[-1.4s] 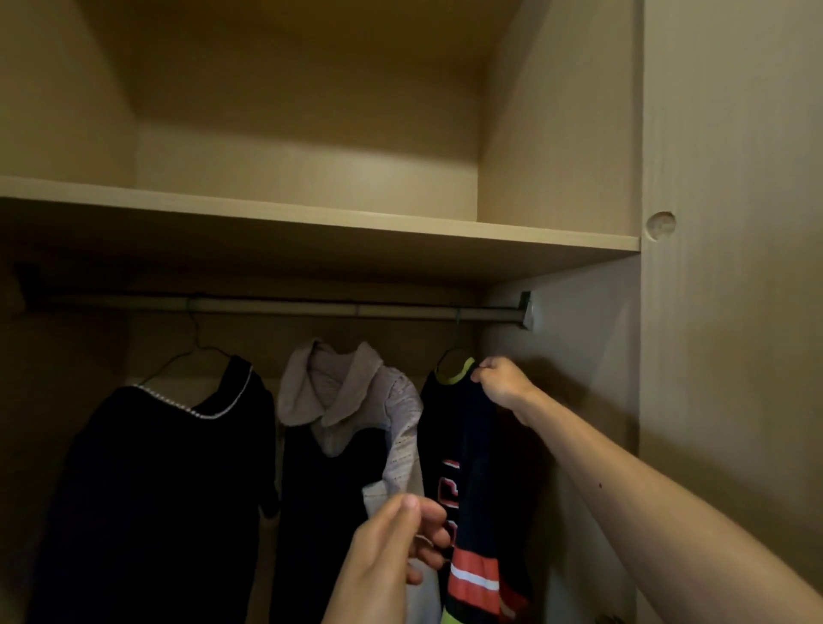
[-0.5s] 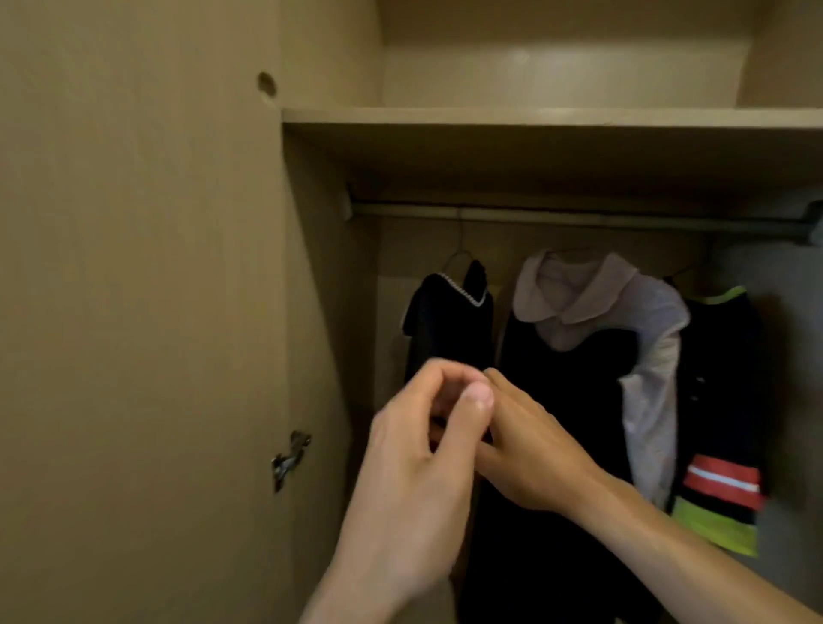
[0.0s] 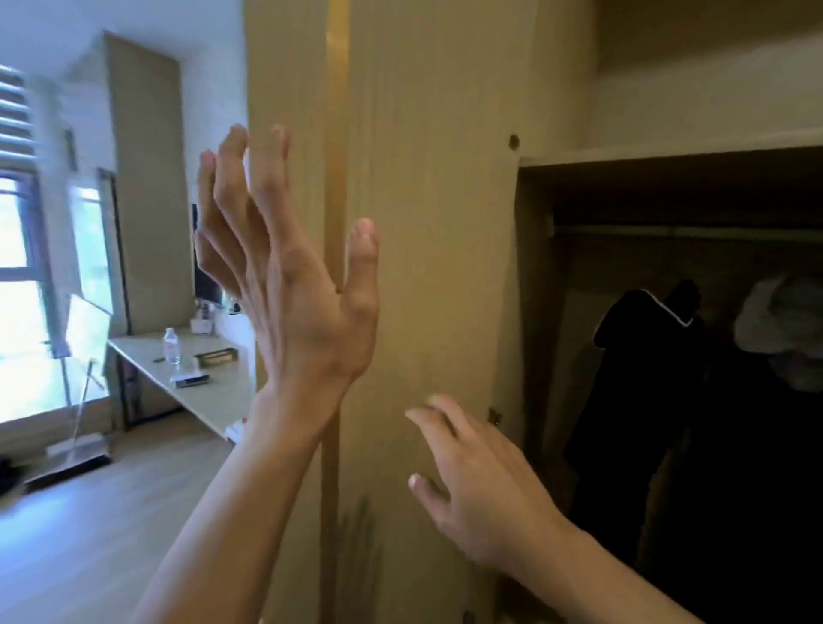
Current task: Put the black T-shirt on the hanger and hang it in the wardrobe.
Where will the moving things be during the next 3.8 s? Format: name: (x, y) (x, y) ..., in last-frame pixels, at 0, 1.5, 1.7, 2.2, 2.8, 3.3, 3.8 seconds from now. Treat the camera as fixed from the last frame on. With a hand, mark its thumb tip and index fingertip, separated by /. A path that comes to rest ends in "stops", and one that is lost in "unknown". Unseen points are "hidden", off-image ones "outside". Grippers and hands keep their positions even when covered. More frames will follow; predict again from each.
light wood wardrobe door: (386, 309) (587, 290) (582, 273) (576, 292) (621, 283) hidden hidden
left hand: (361, 221)/(275, 141) outside outside outside outside unknown
right hand: (398, 468)/(399, 393) (813, 494)/(812, 426) (804, 505)/(813, 411) (746, 484)/(788, 407) (809, 486)/outside unknown

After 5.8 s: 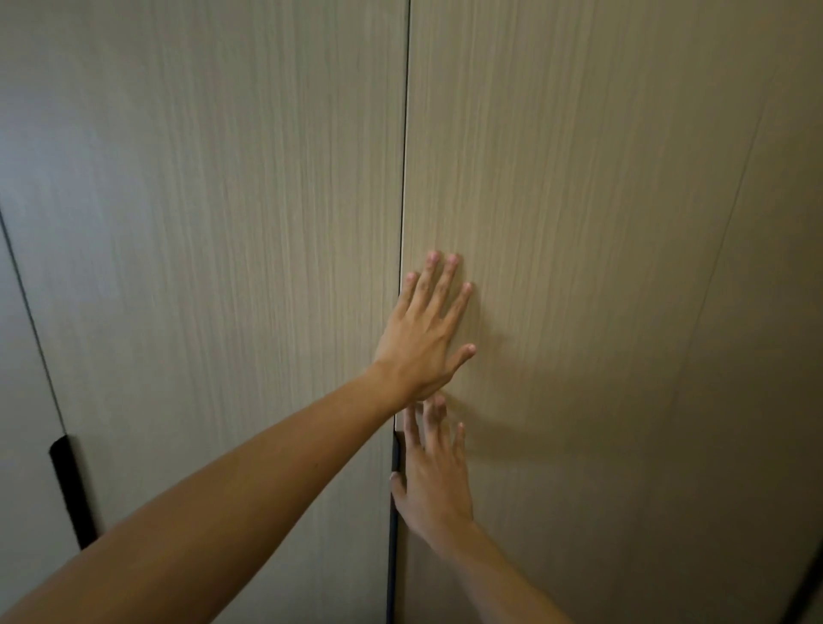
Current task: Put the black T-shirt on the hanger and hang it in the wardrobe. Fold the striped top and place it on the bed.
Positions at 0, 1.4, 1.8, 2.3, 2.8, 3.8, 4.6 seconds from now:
light wood wardrobe door: (547, 309) (371, 616) hidden hidden hidden hidden hidden
left hand: (477, 338)/(465, 275) outside outside outside outside unknown
right hand: (386, 468)/(413, 396) outside/(27, 608) outside outside outside unknown

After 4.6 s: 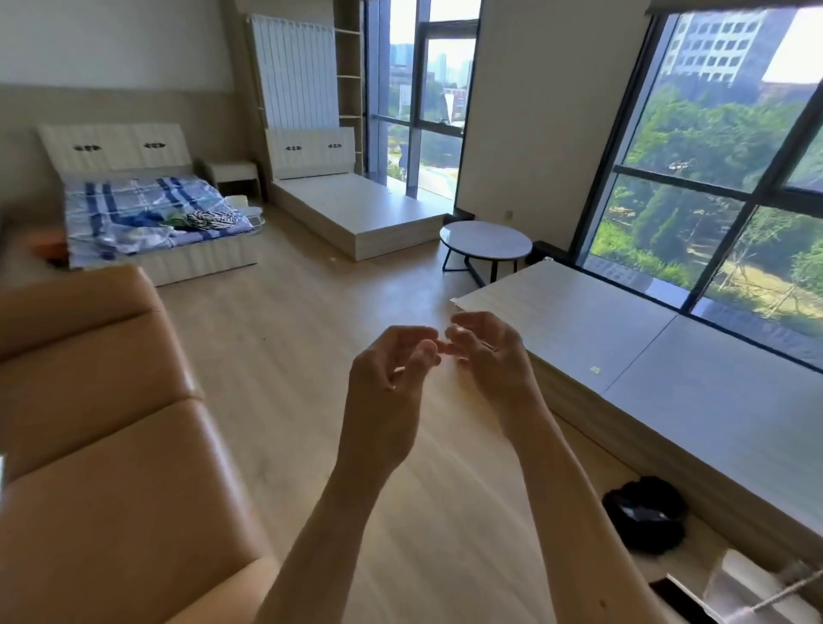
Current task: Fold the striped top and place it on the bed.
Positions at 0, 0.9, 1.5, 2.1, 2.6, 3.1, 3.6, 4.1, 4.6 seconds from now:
left hand: (428, 342)/(442, 335) (319, 183)/(323, 185) (242, 143)/(246, 145) (223, 118)/(226, 120) (189, 106)/(193, 108) (170, 101)/(174, 102) (152, 99)/(155, 100) (149, 106)/(153, 106) (162, 134)/(165, 135)
right hand: (450, 325)/(450, 319) (313, 200)/(310, 200) (247, 163)/(244, 165) (224, 135)/(222, 136) (197, 126)/(196, 127) (177, 118)/(176, 120) (157, 112)/(157, 115) (158, 117)/(159, 120) (178, 146)/(177, 146)

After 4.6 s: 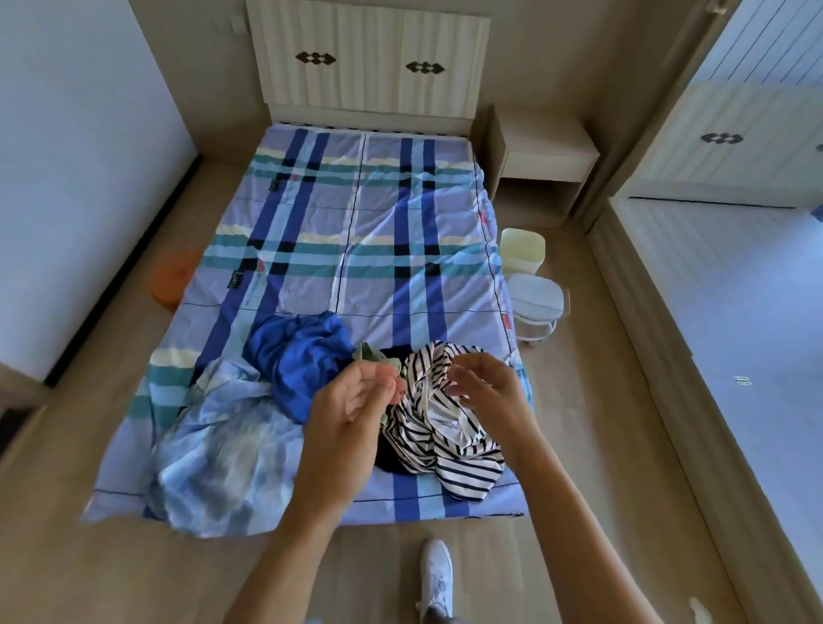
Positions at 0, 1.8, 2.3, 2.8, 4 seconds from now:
black-and-white striped top: (440, 422) (438, 414) (438, 417) (408, 396) (394, 396)
light green garment: (374, 355) hidden (207, 377) stops
plain black garment: (388, 444) hidden (265, 382) stops
pale blue tie-dye garment: (229, 457) (229, 457) (283, 478) (262, 458) (291, 421)
right hand: (453, 372)/(449, 373) (456, 411)/(464, 400) (447, 425)/(454, 403) (400, 403)/(407, 389) (447, 402)/(447, 392)

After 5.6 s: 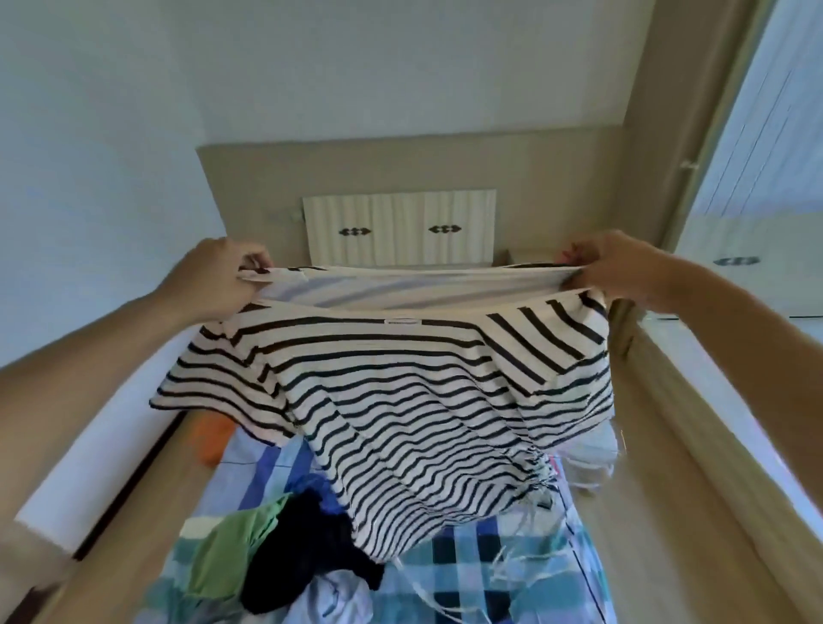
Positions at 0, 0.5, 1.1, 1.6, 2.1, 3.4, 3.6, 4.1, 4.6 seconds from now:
black-and-white striped top: (418, 405) (379, 378) (380, 483) (372, 516) (425, 448) (434, 532) (438, 528) (450, 551) (449, 546)
left hand: (257, 282)/(270, 276) (258, 208)/(242, 237) (210, 270)/(177, 316) (254, 316)/(220, 350) (382, 359)/(365, 373) (475, 535)/(460, 509) (476, 534)/(460, 508) (468, 527)/(460, 508) (354, 464)/(331, 478)
right hand: (568, 289)/(560, 281) (584, 183)/(580, 175) (529, 307)/(549, 305) (549, 351)/(570, 344) (495, 372)/(505, 380) (531, 475)/(537, 471) (488, 457)/(497, 436) (482, 504)/(481, 484) (477, 506)/(479, 483)

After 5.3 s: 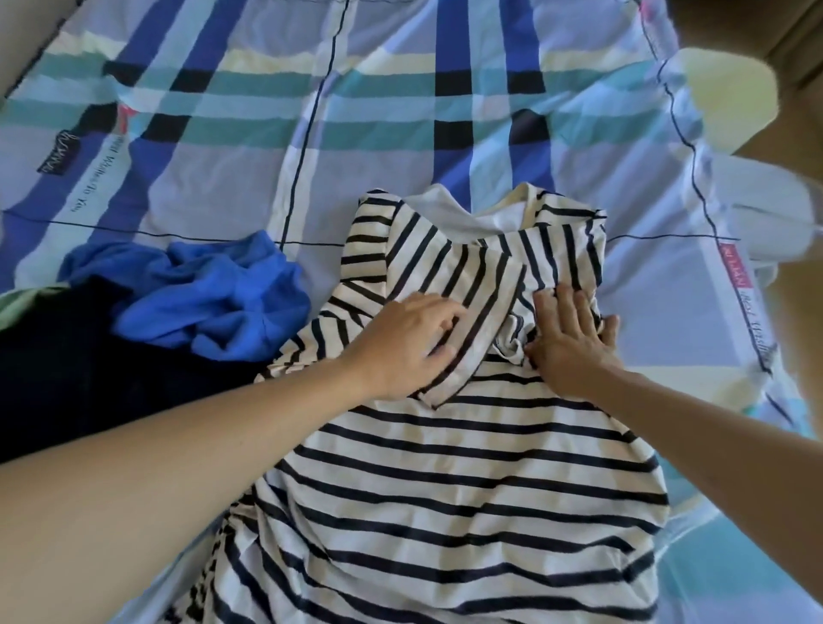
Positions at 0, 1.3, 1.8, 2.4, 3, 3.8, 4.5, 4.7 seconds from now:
black-and-white striped top: (463, 431) hidden (424, 567) (395, 584) (305, 599) (303, 546) (339, 537) outside

